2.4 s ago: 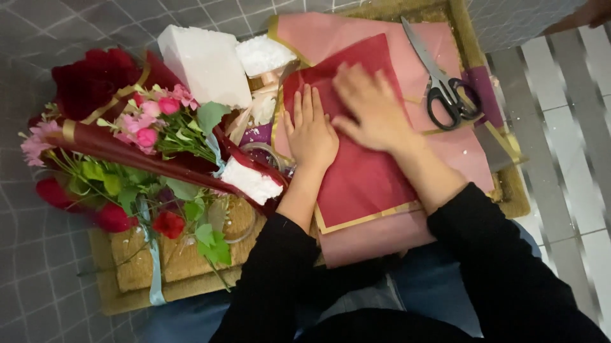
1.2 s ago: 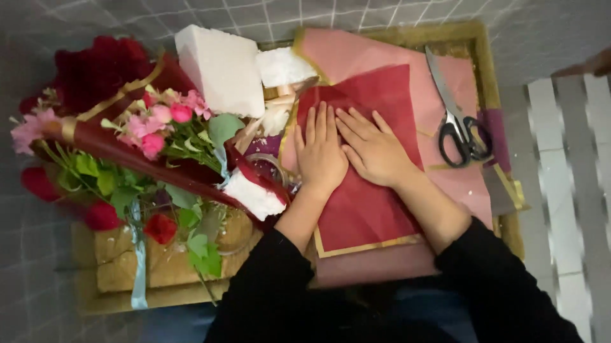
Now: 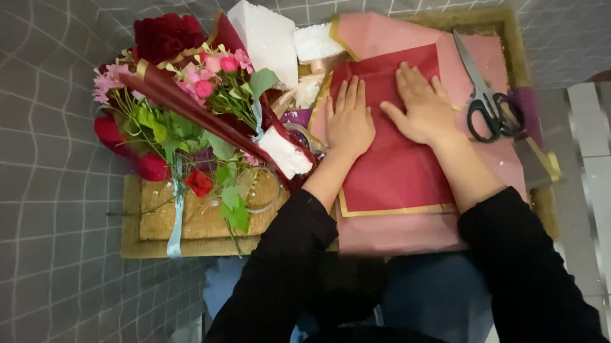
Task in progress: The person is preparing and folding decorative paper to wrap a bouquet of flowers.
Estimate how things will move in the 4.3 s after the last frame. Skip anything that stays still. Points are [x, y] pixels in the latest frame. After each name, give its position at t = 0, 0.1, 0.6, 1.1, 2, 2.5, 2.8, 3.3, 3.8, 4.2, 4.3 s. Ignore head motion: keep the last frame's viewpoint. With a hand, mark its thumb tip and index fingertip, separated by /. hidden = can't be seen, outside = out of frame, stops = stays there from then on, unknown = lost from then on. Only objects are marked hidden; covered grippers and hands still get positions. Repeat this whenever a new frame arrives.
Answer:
red wrapping paper sheet with gold border: [391, 135] [391, 135] [391, 135] [391, 135] [391, 135] [391, 135] [396, 135] [403, 128] [402, 133] stops
left hand: [369, 110]/[361, 82] [370, 110]/[360, 81] [370, 110]/[360, 81] [371, 111]/[361, 81] [372, 113]/[364, 83] [387, 113]/[369, 84] [386, 111]/[371, 83] [389, 104]/[387, 91] [393, 125]/[395, 124] [397, 132]/[395, 132] [397, 131]/[395, 131]
right hand: [385, 107]/[399, 72] [393, 101]/[413, 64] [382, 116]/[390, 80] [381, 115]/[388, 82] [473, 74]/[482, 70] [469, 73]/[480, 69] [467, 76]/[477, 68] [461, 83]/[476, 56] [460, 78]/[465, 48] [457, 80]/[464, 49] [456, 82]/[463, 51]

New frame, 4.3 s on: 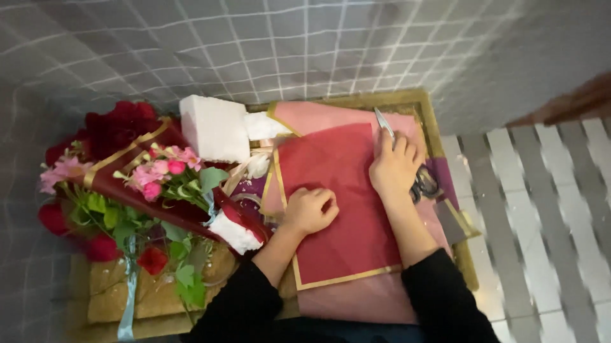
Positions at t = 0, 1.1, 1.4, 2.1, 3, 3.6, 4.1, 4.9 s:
black-handled scissors: [406, 155] [406, 155] [406, 155] [406, 155] [406, 155] [396, 149] [355, 170] [355, 181]
red wrapping paper sheet with gold border: [337, 206] [337, 206] [337, 206] [337, 206] [337, 206] [327, 203] [320, 199] [320, 198]
left hand: [334, 202]/[332, 202] [340, 205]/[339, 202] [336, 202]/[335, 202] [339, 203]/[339, 202] [346, 214]/[336, 185] [330, 221]/[319, 191] [325, 212]/[307, 180] [337, 226]/[303, 170]
right hand: [382, 152]/[384, 128] [376, 153]/[382, 130] [380, 155]/[385, 132] [381, 155]/[386, 133] [381, 155]/[385, 134] [390, 143]/[386, 131] [364, 153]/[366, 147] [357, 166]/[365, 141]

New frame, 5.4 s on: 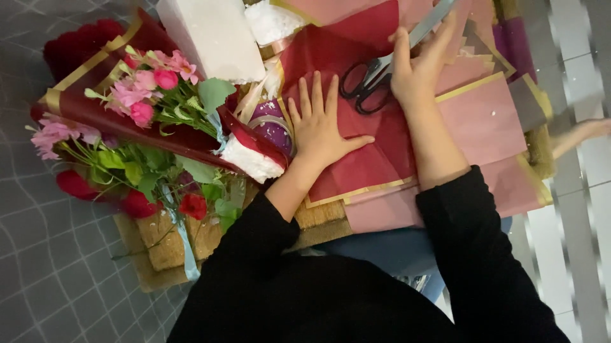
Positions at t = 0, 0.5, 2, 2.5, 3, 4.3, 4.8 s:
black-handled scissors: [390, 63] [385, 62] [378, 71] [383, 66] [379, 65] [382, 50] [363, 63]
right hand: [402, 33]/[442, 3] [380, 46]/[417, 16] [373, 61]/[393, 19] [372, 76]/[379, 51] [371, 77]/[376, 50] [365, 64]/[379, 45] [352, 80]/[358, 55]

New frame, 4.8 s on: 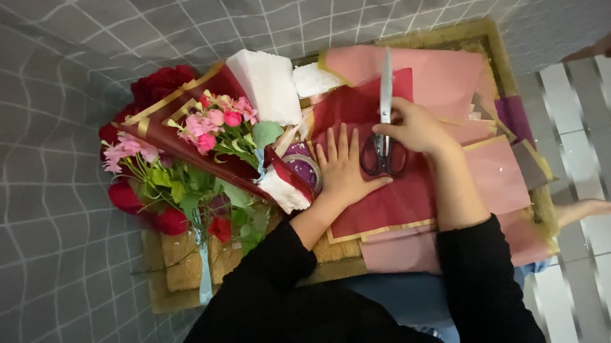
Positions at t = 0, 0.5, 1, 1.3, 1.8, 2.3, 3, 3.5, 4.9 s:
black-handled scissors: [385, 119] [411, 103] [404, 105] [396, 109] [408, 107] stops
left hand: [388, 182]/[356, 129] [380, 170]/[351, 127] stops
right hand: [375, 132]/[380, 112] [404, 98]/[417, 87] [391, 103]/[411, 94] [383, 104]/[404, 95] [395, 104]/[416, 91] [394, 105]/[416, 85] stops

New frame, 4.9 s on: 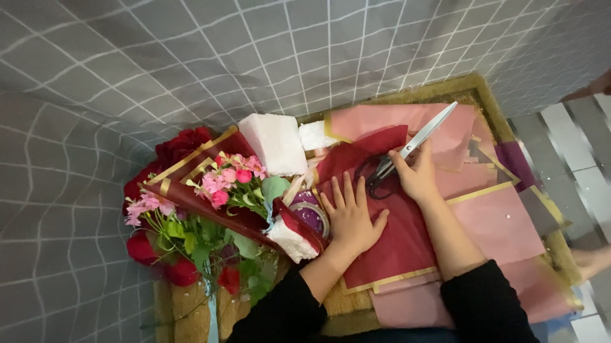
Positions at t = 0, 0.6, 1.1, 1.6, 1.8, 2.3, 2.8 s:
black-handled scissors: [402, 154] [403, 154] [403, 154] [405, 152] [417, 150] [399, 161] [418, 153]
right hand: [392, 152]/[410, 134] [392, 152]/[410, 134] [393, 152]/[410, 134] [394, 156]/[410, 130] [410, 153]/[424, 128] [390, 164]/[395, 147] [412, 156]/[418, 139]

